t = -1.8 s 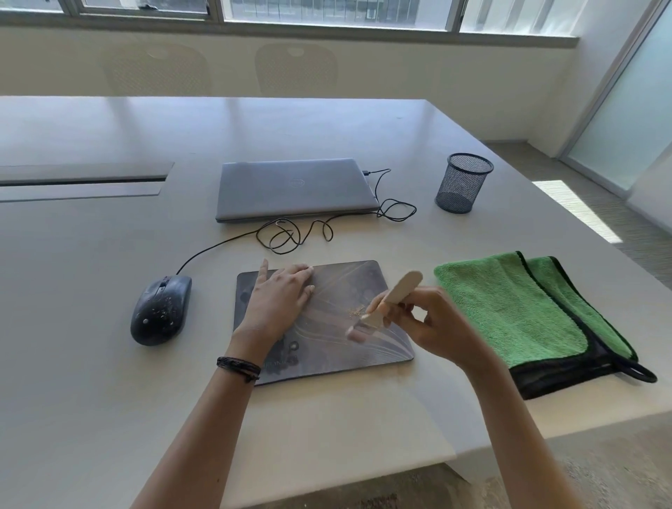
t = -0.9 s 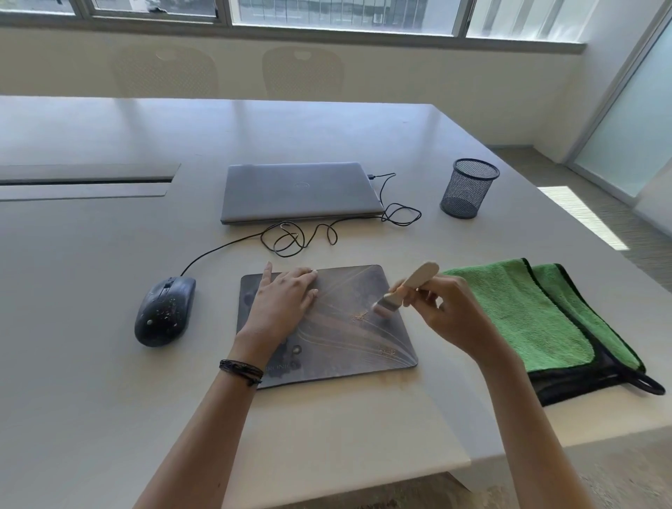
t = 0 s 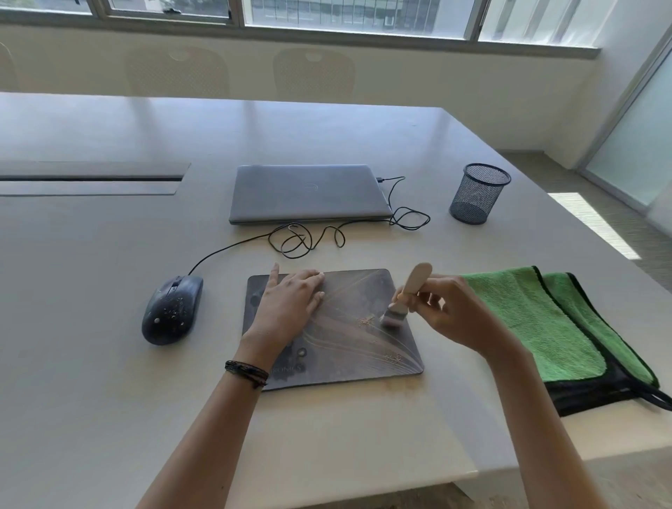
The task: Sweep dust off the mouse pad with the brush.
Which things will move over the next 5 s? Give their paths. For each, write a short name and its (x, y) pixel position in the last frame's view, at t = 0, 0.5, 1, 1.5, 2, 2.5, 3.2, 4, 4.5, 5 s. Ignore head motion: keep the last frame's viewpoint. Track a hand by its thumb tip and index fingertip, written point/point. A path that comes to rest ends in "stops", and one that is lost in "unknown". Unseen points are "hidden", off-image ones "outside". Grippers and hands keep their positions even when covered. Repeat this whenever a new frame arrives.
small wooden-handled brush: (405, 297) (389, 304) (383, 293) (384, 281) (385, 279) (375, 327) (372, 318) (376, 301) (407, 316) (405, 323)
right hand: (399, 297)/(396, 302) (381, 306)/(388, 316) (379, 300)/(375, 303) (382, 287)/(373, 289) (381, 285)/(373, 284) (369, 329)/(364, 335) (365, 325)/(358, 321) (372, 306)/(363, 305) (400, 320)/(390, 320) (398, 331)/(390, 330)

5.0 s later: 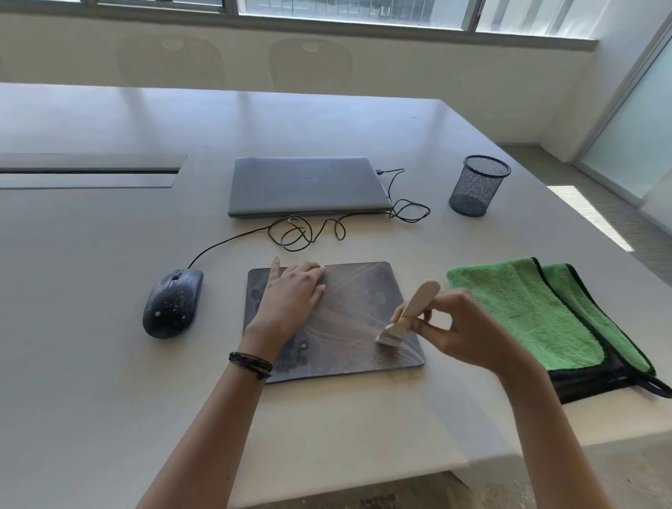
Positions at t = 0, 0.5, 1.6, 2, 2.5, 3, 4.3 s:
small wooden-handled brush: (407, 315) (420, 316) (412, 327) (408, 322) (397, 316) (388, 319) (384, 338)
left hand: (324, 279)/(325, 261) (324, 281)/(325, 262) (329, 283)/(330, 264) (341, 290)/(342, 269) stops
right hand: (401, 323)/(392, 321) (410, 323)/(404, 324) (402, 334)/(396, 335) (398, 327)/(393, 329) (389, 322)/(385, 323) (380, 329)/(376, 330) (374, 346)/(370, 350)

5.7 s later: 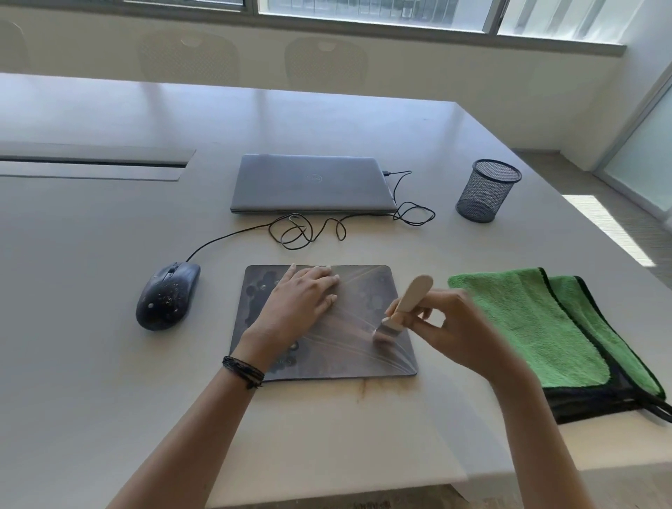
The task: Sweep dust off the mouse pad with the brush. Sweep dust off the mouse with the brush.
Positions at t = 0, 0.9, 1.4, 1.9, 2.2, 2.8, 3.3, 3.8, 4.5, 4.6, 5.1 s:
small wooden-handled brush: (402, 309) (413, 302) (410, 305) (376, 291) (402, 262) (404, 252) (410, 256) (417, 252) (302, 251) (285, 248) (209, 239)
left hand: (336, 291)/(340, 270) (336, 292)/(341, 272) (337, 293)/(342, 270) (337, 290)/(343, 266) (337, 290)/(342, 267) (337, 291)/(342, 267) (336, 290)/(342, 267) (346, 297)/(351, 272) (208, 286)/(217, 254) (184, 285)/(191, 248) (140, 337)/(146, 256)
right hand: (391, 320)/(386, 319) (403, 314)/(399, 314) (402, 316)/(398, 317) (369, 295)/(370, 294) (393, 263)/(394, 263) (396, 254)/(397, 252) (403, 258)/(399, 253) (407, 250)/(406, 249) (289, 248)/(288, 250) (274, 245)/(270, 248) (202, 233)/(198, 245)

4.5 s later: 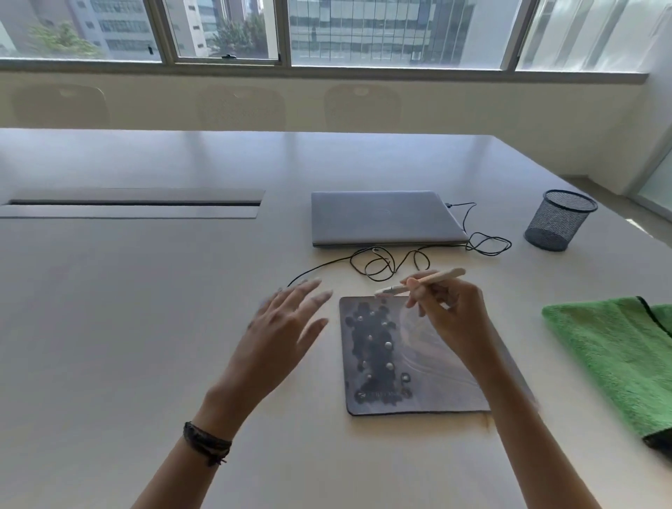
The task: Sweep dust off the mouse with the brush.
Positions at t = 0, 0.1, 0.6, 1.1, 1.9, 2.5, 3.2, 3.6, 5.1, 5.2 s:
small wooden-handled brush: (419, 283) (401, 281) (318, 273) (313, 282) (312, 285) (314, 284) (320, 276) (319, 285) (314, 308) (316, 305)
left hand: (325, 318)/(329, 287) (304, 317)/(307, 282) (275, 368)/(260, 290) (275, 368)/(254, 293) (276, 364)/(254, 295) stops
right hand: (408, 281)/(402, 283) (391, 278)/(384, 281) (312, 268)/(307, 279) (306, 276)/(304, 289) (304, 278)/(300, 294) (306, 275)/(306, 298) (312, 268)/(312, 295) (312, 274)/(308, 298) (297, 285)/(300, 314) (302, 280)/(300, 307)

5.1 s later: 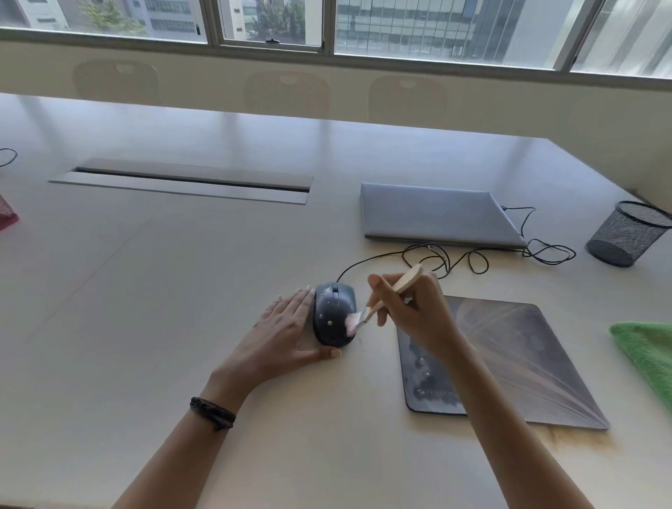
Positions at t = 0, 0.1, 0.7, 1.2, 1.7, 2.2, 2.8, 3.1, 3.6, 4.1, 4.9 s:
small wooden-handled brush: (384, 299) (388, 296) (392, 284) (388, 296) (390, 301) (386, 321) (390, 310) (400, 295) (400, 297) (400, 292) (413, 277)
right hand: (372, 274)/(366, 304) (377, 270)/(368, 297) (384, 268)/(373, 283) (382, 277)/(371, 292) (384, 282)/(373, 300) (374, 296)/(365, 323) (379, 292)/(372, 312) (390, 277)/(380, 292) (391, 280)/(380, 297) (392, 277)/(381, 288) (407, 267)/(396, 273)

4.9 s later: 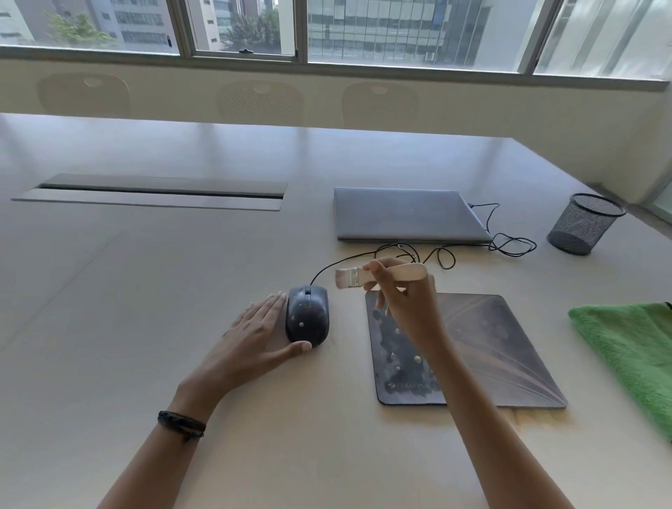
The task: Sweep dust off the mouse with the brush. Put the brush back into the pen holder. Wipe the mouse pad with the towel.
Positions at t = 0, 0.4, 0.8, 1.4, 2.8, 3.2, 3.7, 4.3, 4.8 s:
small wooden-handled brush: (380, 275) (436, 258) (533, 258) (671, 223) (626, 218) stops
green towel with black trim: (635, 351) (635, 351) (635, 351) (635, 351) (635, 351) outside outside outside outside
left hand: (309, 342)/(285, 287) (310, 305)/(294, 265) (430, 287)/(425, 256) (542, 287)/(528, 272) (603, 313)/(572, 311) (602, 324)/(564, 306) (608, 322)/(582, 300) (640, 285)/(631, 274) (644, 285)/(617, 270)
right hand: (372, 265)/(362, 272) (430, 246)/(422, 250) (533, 251)/(524, 252) outside/(666, 216) outside outside outside outside (620, 326)/(657, 295)

